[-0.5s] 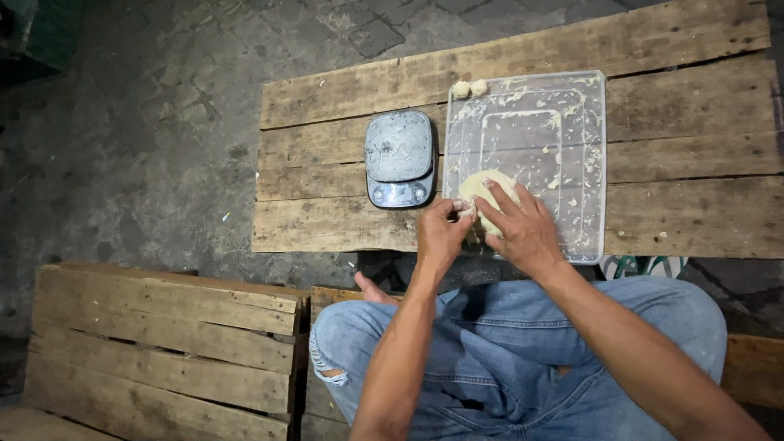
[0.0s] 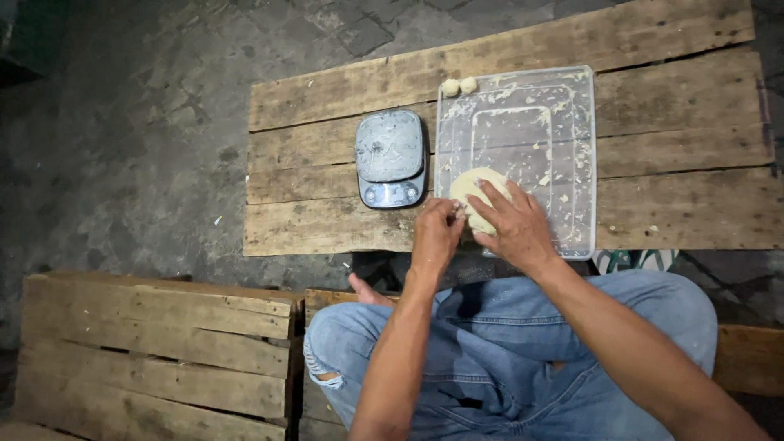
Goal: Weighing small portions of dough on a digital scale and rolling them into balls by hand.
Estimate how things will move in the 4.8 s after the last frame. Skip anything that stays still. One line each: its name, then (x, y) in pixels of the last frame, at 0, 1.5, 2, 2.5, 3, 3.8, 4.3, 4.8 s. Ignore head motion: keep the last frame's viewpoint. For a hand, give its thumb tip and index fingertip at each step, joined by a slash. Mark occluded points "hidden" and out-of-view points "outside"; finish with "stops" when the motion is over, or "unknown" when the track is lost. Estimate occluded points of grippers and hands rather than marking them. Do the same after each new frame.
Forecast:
small torn piece of dough: hidden hidden (513, 196) (467, 205) (461, 186) (396, 155) stops
left hand: (466, 220)/(461, 209) (452, 205)/(457, 195) (465, 227)/(458, 203) (448, 195)/(457, 185) (448, 181)/(464, 184) (377, 188)/(377, 178) (370, 183)/(362, 177) (365, 186)/(358, 178)
right hand: (478, 234)/(469, 198) (503, 205)/(520, 169) (513, 206)/(519, 191) (456, 237)/(465, 205) (468, 194)/(477, 174) (401, 152)/(396, 138) (406, 149)/(397, 138) (411, 147)/(400, 130)

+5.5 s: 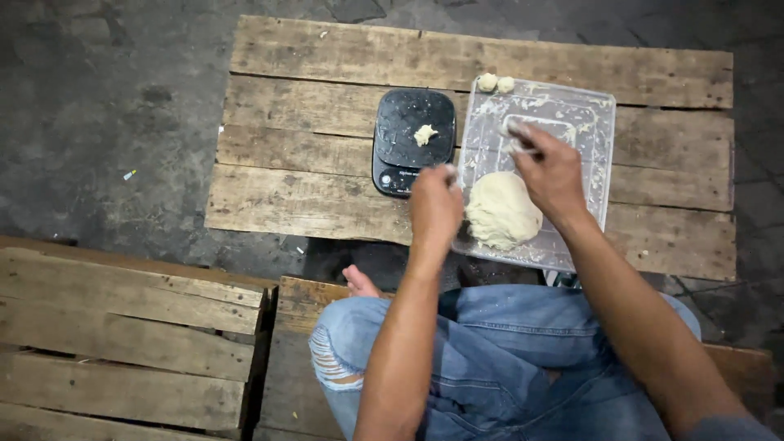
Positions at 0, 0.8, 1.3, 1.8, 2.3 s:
left hand: (452, 189)/(455, 175) (485, 216)/(474, 210) (494, 217)/(488, 216) (523, 232)/(507, 234) (525, 195)/(513, 180)
right hand: (511, 153)/(509, 129) (515, 233)/(533, 203) (515, 229)/(533, 201) (517, 225)/(533, 198) (514, 235)/(533, 203)

